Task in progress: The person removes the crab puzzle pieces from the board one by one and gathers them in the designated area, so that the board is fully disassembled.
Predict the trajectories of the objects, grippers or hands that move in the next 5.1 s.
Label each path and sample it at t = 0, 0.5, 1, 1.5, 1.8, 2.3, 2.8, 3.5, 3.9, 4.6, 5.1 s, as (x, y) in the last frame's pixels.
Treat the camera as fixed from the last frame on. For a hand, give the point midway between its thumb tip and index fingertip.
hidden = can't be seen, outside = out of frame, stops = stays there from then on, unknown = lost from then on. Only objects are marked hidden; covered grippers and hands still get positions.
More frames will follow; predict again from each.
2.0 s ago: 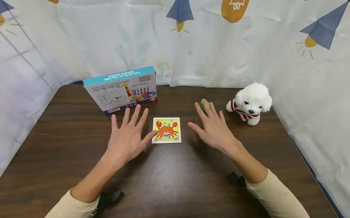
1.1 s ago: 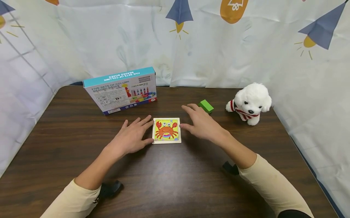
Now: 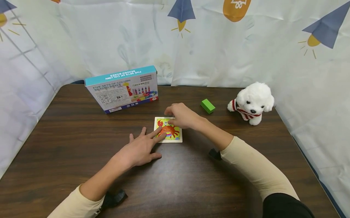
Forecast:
right hand: (161, 120) (155, 120) (154, 121) (154, 120) (153, 121) (152, 121) (152, 120) (152, 119) (152, 119) (154, 118) (159, 116)

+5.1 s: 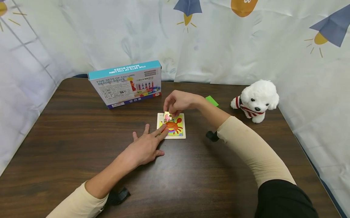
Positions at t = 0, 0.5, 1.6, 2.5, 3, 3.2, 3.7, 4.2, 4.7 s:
yellow puzzle piece with red crab claw: (167, 116) (187, 120) (194, 119) stops
right hand: (163, 113) (182, 114) (189, 116) (189, 114) (177, 113) (171, 114) (168, 116) stops

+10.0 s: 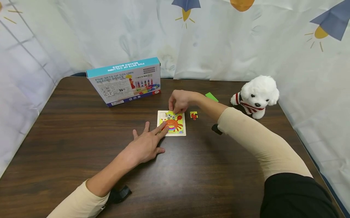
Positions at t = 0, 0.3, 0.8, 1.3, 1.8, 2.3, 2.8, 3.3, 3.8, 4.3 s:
yellow puzzle piece with crab eyes: (171, 115) (171, 115) (172, 114) (172, 113) (183, 112) (200, 114) (206, 115) stops
right hand: (168, 113) (167, 113) (167, 112) (166, 110) (178, 110) (196, 112) (202, 112) stops

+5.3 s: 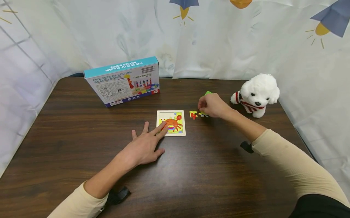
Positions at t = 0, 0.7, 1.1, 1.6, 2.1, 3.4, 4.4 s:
yellow and blue puzzle piece with red crab claw: (179, 116) (179, 116) (179, 116) (179, 116) (179, 116) (178, 114) (197, 113)
right hand: (196, 110) (175, 115) (172, 116) (172, 116) (172, 116) (174, 112) (193, 111)

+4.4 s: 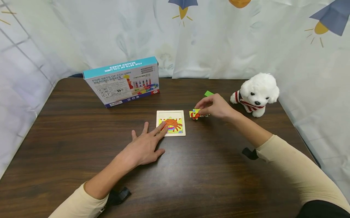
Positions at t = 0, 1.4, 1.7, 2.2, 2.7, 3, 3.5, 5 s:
yellow and blue puzzle piece with red crab claw: (196, 113) (214, 114) (215, 113) (214, 114) (214, 114) (214, 114) (214, 115) hidden
right hand: (193, 111) (211, 111) (212, 110) (211, 111) (211, 111) (211, 111) (211, 112) (195, 109)

